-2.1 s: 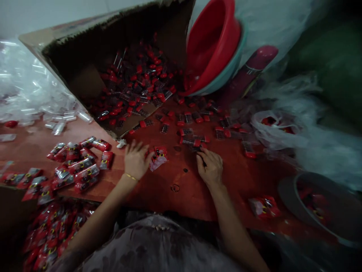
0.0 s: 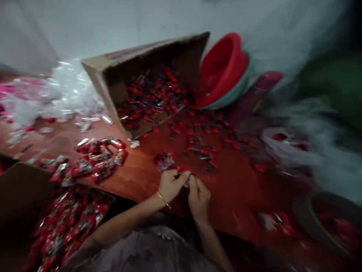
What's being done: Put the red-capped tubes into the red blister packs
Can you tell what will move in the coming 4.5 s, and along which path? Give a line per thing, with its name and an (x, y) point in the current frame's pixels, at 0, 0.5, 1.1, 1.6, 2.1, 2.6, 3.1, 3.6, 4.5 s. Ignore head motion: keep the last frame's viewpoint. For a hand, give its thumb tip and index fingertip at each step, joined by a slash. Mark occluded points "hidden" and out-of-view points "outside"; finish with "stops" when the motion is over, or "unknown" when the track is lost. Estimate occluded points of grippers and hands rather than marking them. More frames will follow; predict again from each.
red blister pack: (183, 176) (179, 169) (184, 168) (186, 168) (189, 173) (188, 165) (183, 162) (173, 161) hidden
red-capped tube: (210, 166) (210, 166) (214, 169) (209, 189) (203, 186) (197, 177) (192, 172) (176, 165) hidden
red-capped tube: hidden (208, 155) (208, 155) (208, 155) (208, 155) (208, 155) (208, 155) (208, 155) (204, 165)
left hand: (190, 172)/(189, 180) (182, 169)/(180, 171) (180, 162)/(179, 164) (185, 163)/(182, 167) (188, 166)/(187, 170) (194, 172)/(193, 171) (191, 168)/(191, 173) (180, 166)/(180, 174) (169, 157)/(168, 150)
right hand: (193, 178)/(188, 187) (187, 174)/(187, 186) (210, 168)/(218, 171) (211, 195)/(210, 194) (204, 189)/(203, 192) (204, 181)/(198, 183) (192, 177)/(189, 178) (178, 171)/(181, 180) (202, 168)/(207, 160)

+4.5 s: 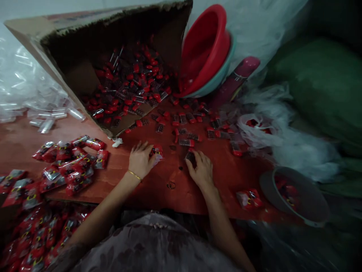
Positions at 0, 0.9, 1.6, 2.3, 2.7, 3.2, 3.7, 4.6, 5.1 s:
red blister pack: (156, 154) (167, 150) (168, 158) (163, 156) (165, 161) (164, 157) (159, 151) (160, 153) (159, 157)
red-capped tube: (191, 157) (190, 157) (190, 157) (184, 159) (181, 172) (175, 171) (170, 165) (166, 164) (167, 165)
left hand: (156, 154)/(154, 146) (167, 156)/(166, 152) (169, 159)/(168, 160) (160, 153)/(157, 158) (162, 156)/(159, 158) (168, 162)/(165, 158) (161, 157)/(162, 164) (166, 159)/(169, 170) (166, 158)/(169, 160)
right hand: (188, 160)/(193, 151) (171, 157)/(167, 158) (173, 162)/(173, 172) (185, 162)/(186, 161) (185, 173)/(184, 172) (177, 172)/(176, 171) (172, 168)/(171, 168) (170, 165)/(166, 169) (164, 169)/(164, 172)

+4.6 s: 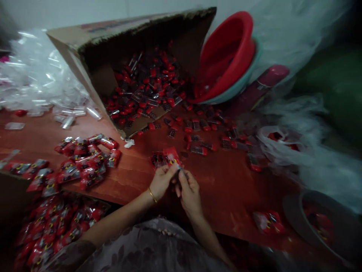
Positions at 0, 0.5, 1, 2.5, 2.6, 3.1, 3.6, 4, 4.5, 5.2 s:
red blister pack: (172, 159) (171, 163) (104, 163) (118, 173) stops
red blister pack: hidden hidden (162, 161) (177, 160) (178, 162) (184, 159) (183, 162) (184, 165) (188, 172) (188, 161)
red-capped tube: (199, 150) (199, 150) (199, 150) (199, 150) (199, 150) (199, 150) (206, 175) (209, 184) (203, 188) (198, 178)
left hand: (178, 165)/(180, 177) (179, 164)/(181, 166) (91, 162)/(110, 154) (183, 162)/(183, 164) (184, 164)/(184, 166) (190, 164)/(188, 164) (189, 161)/(182, 162) (190, 162)/(186, 165) (198, 172)/(190, 178) (197, 172)/(195, 175)
right hand: (182, 172)/(177, 175) (175, 176)/(175, 179) (189, 153)/(192, 146) (184, 166)/(180, 172) (185, 166)/(182, 174) (190, 167)/(186, 175) (200, 175)/(215, 171) (207, 188)/(205, 191) (203, 192)/(205, 203) (199, 181)/(194, 189)

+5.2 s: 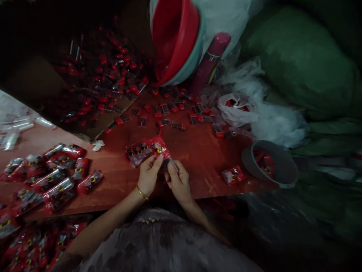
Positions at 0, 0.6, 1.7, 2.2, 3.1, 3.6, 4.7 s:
red blister pack: (159, 147) (159, 148) (156, 154) (152, 152) (149, 154) (153, 158) hidden
red-capped tube: (170, 161) (170, 161) (163, 161) (161, 161) (158, 164) (159, 165) hidden
left hand: (164, 157)/(165, 160) (162, 157)/(165, 160) (164, 160)/(171, 161) (162, 159)/(168, 158) (158, 159)/(164, 157) (167, 165)/(174, 167) (151, 159)/(146, 145)
right hand: (169, 164)/(167, 173) (169, 165)/(166, 170) (166, 163)/(163, 168) (162, 167)/(157, 169) (158, 170)/(155, 171) (160, 171)/(161, 174) (158, 145)/(153, 142)

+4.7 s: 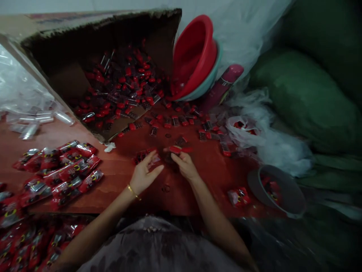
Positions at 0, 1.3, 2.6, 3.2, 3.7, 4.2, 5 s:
red blister pack: hidden (148, 159) (148, 159) (153, 155) (159, 151) (163, 151) (162, 160)
red-capped tube: (175, 152) (178, 187) (188, 176) (182, 178) (191, 176) (191, 176) (194, 175)
left hand: (163, 167)/(158, 153) (183, 191)/(181, 186) (137, 151)/(133, 148) (152, 155)/(152, 151) (153, 155)/(146, 143) (154, 155)/(152, 145) (162, 157)/(157, 160)
right hand: (170, 154)/(164, 151) (176, 175)/(167, 173) (187, 168)/(187, 165) (175, 173)/(172, 170) (162, 154)/(158, 161) (169, 153)/(166, 161) (179, 175)/(198, 163)

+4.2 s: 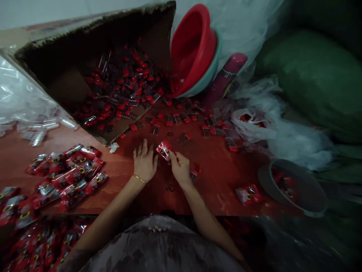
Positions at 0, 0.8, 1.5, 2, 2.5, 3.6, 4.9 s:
red blister pack: (165, 150) (163, 160) (175, 174) (168, 171) (160, 162) (158, 162) (118, 168)
red-capped tube: (195, 172) (198, 173) (193, 177) (191, 181) (188, 181) (171, 174) hidden
left hand: (155, 155)/(153, 145) (163, 157)/(159, 160) (176, 171)/(171, 176) (170, 166)/(165, 169) (159, 160)/(157, 162) (165, 170)/(159, 168) (127, 168)/(132, 170)
right hand: (171, 151)/(168, 160) (182, 174)/(202, 160) (182, 177)/(191, 167) (177, 187)/(188, 165) (184, 182)/(188, 175) (169, 177)/(170, 167) (158, 162)/(161, 158)

